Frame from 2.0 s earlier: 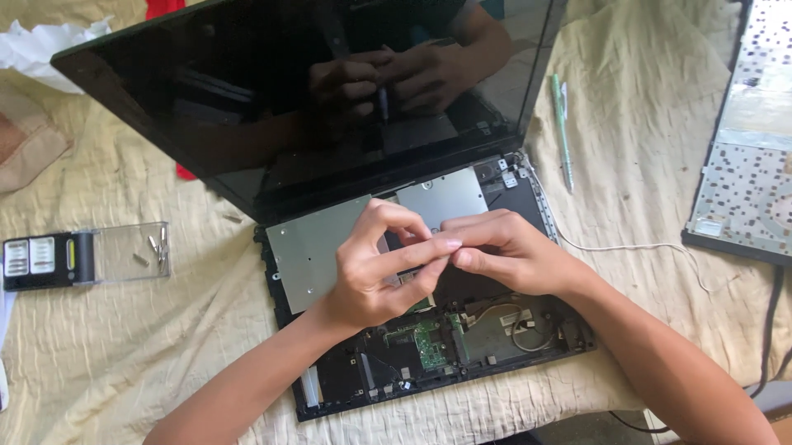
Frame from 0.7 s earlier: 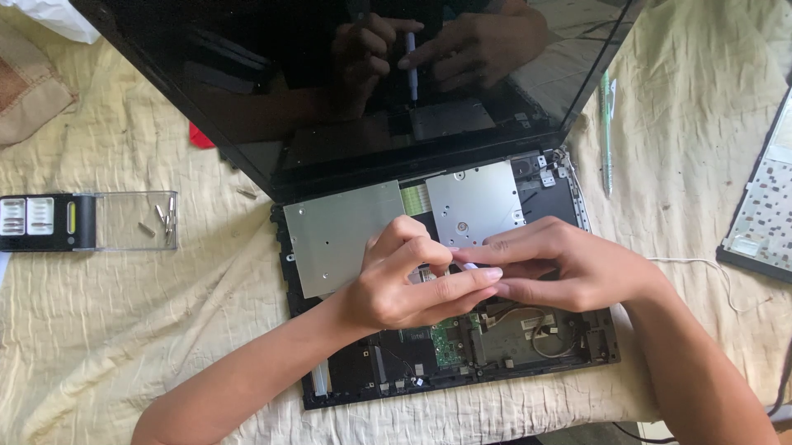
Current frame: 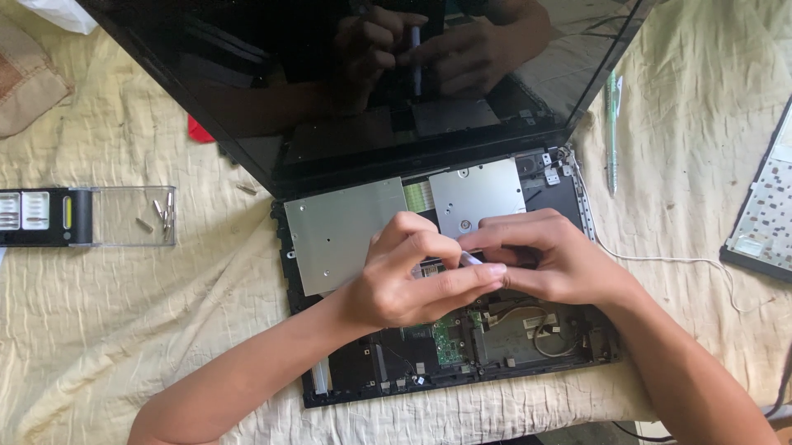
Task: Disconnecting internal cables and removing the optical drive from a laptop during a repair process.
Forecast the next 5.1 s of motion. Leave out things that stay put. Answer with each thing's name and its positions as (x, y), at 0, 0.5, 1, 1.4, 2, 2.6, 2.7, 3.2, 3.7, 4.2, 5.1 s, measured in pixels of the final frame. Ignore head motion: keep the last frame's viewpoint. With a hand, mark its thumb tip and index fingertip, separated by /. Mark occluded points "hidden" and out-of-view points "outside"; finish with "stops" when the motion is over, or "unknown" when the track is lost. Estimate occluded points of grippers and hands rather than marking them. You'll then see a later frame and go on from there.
left hand: (492, 278)/(497, 269) (487, 272)/(491, 264) (487, 274)/(489, 266) (488, 274)/(493, 266) (485, 273)/(495, 267) (485, 274)/(498, 265) (483, 264)/(495, 259) (483, 271)/(498, 266) stops
right hand: (475, 278)/(452, 256) (471, 274)/(448, 246) (472, 269)/(452, 265) (473, 271)/(452, 262) (468, 268)/(458, 263) (470, 269)/(468, 258) (468, 267)/(456, 257) (472, 269)/(471, 265) (474, 277)/(480, 263) (471, 277)/(483, 262) (471, 274)/(466, 252)

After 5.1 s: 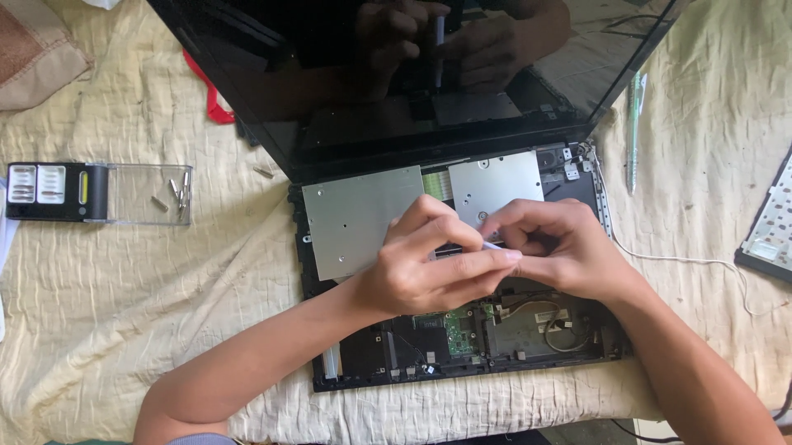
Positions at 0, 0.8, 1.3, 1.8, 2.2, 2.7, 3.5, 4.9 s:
left hand: (506, 261)/(510, 258) (507, 257)/(511, 260) (506, 252)/(506, 252) (500, 250)/(505, 247) (510, 256)/(510, 250) (514, 254)/(518, 246) (493, 248)/(533, 243) (514, 257)/(521, 244)
right hand: (489, 263)/(485, 242) (485, 270)/(497, 249) (483, 264)/(482, 238) (489, 255)/(480, 226) (482, 270)/(480, 243) (483, 266)/(492, 247) (485, 246)/(500, 253) (478, 253)/(496, 251)

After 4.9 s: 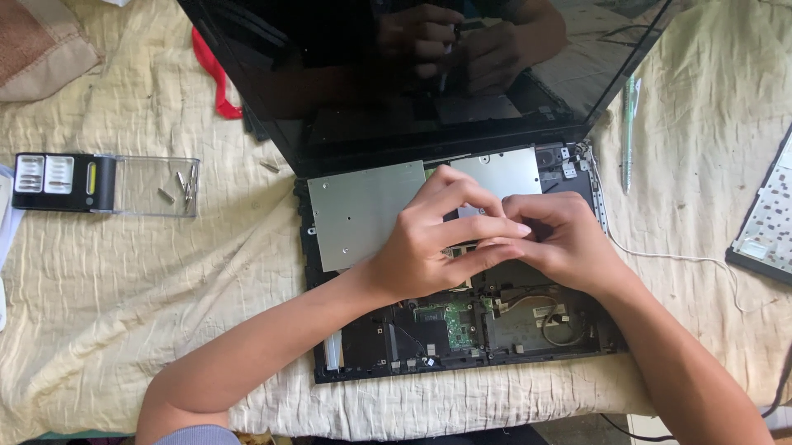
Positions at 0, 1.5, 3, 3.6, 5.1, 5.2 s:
left hand: (518, 244)/(525, 231) (514, 239)/(524, 241) (516, 248)/(507, 243) (513, 240)/(506, 235) (511, 246)/(510, 244) (515, 249)/(510, 233)
right hand: (481, 244)/(499, 243) (484, 236)/(487, 232) (485, 236)/(514, 250) (481, 232)/(516, 251) (486, 237)/(480, 239) (492, 237)/(477, 237)

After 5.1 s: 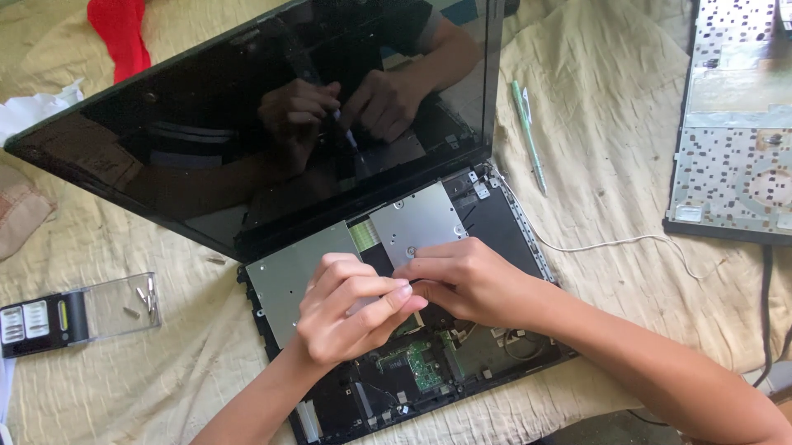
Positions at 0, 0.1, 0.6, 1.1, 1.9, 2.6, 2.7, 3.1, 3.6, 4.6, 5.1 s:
white precision screwdriver: (396, 287) (397, 283) (401, 280) (408, 272) (409, 275) (460, 191) (462, 193) (573, 110) (508, 158) (485, 159) (478, 207)
silver optical drive: (361, 267) (361, 267) (361, 267) (361, 267) (361, 267) (364, 269) (365, 275) (375, 288) stops
left hand: (415, 294)/(412, 293) (421, 295)/(406, 284) (418, 290)/(409, 280) (419, 285)/(416, 277) (425, 301)/(424, 290) (390, 240)/(382, 210) (395, 254)/(385, 218) (414, 270)/(404, 234) (411, 258)/(404, 233) (405, 255)/(404, 234) (403, 257)/(394, 214)
right hand: (403, 285)/(397, 289) (408, 283)/(396, 286) (409, 278)/(394, 275) (404, 280)/(421, 285) (405, 278)/(419, 291) (443, 199)/(449, 207) (442, 201)/(454, 213) (552, 111)/(553, 110) (487, 168)/(490, 171) (471, 163)/(468, 160) (469, 219)/(461, 203)

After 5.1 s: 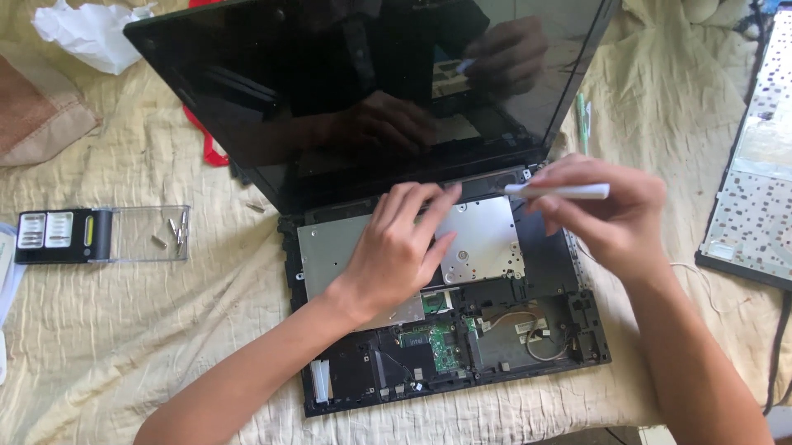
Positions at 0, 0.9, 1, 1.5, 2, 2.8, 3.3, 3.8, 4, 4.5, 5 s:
white precision screwdriver: (551, 192) (527, 206) (524, 206) (503, 219) (504, 218) (495, 226) (497, 222) (507, 194) (502, 191) (485, 191) (504, 169)
left hand: (451, 233)/(455, 188) (452, 226)/(453, 233) (455, 225)/(460, 224) (459, 227)/(464, 217) (460, 231)/(465, 220) (463, 232)/(471, 219) (474, 254)/(468, 206) (430, 225)/(454, 238) (424, 226)/(458, 235) (439, 231)/(457, 237) (440, 241)/(456, 235)
right hand: (538, 201)/(534, 185) (513, 212)/(503, 204) (510, 213)/(502, 203) (490, 224)/(484, 217) (493, 224)/(486, 219) (483, 231)/(475, 223) (488, 228)/(479, 221) (491, 192)/(493, 190) (491, 189)/(492, 187) (478, 188)/(486, 186) (479, 169)/(490, 166)

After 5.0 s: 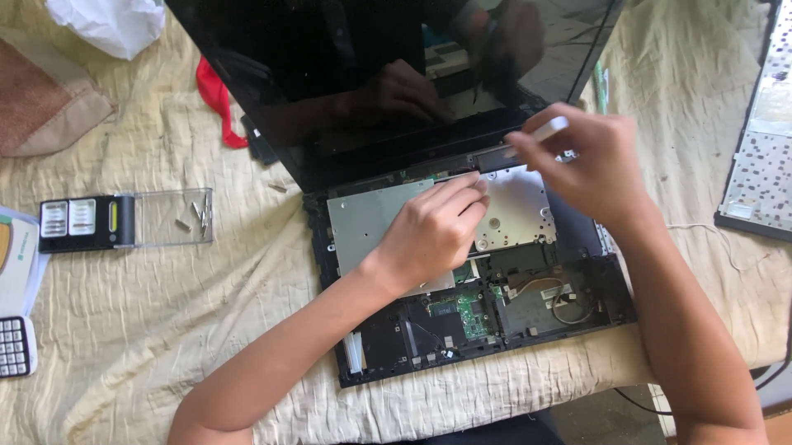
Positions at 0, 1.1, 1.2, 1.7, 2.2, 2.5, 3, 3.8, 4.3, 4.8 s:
white precision screwdriver: (536, 136) (575, 125) (575, 125) (551, 152) (573, 141) (571, 133) (563, 133) (575, 121) (579, 123) (583, 117)
silver optical drive: (442, 236) (452, 241) (462, 266) (467, 265) (477, 269) (457, 217) (453, 254) (547, 306) (490, 231) (498, 235)
left hand: (469, 212)/(485, 207) (511, 282)/(510, 202) (521, 297)/(524, 223) (521, 281)/(525, 231) (528, 277)/(528, 243) (501, 208)/(493, 200) (498, 245)/(512, 240) (521, 289)/(565, 303) (495, 193)/(519, 202) (519, 194)/(526, 193)
right hand: (510, 137)/(521, 135) (585, 96)/(578, 124) (582, 98)/(575, 125) (551, 140)/(556, 148) (582, 123)/(575, 140) (577, 115)/(571, 134) (570, 109)/(567, 132) (581, 94)/(575, 123) (589, 94)/(583, 119) (596, 88)/(583, 115)

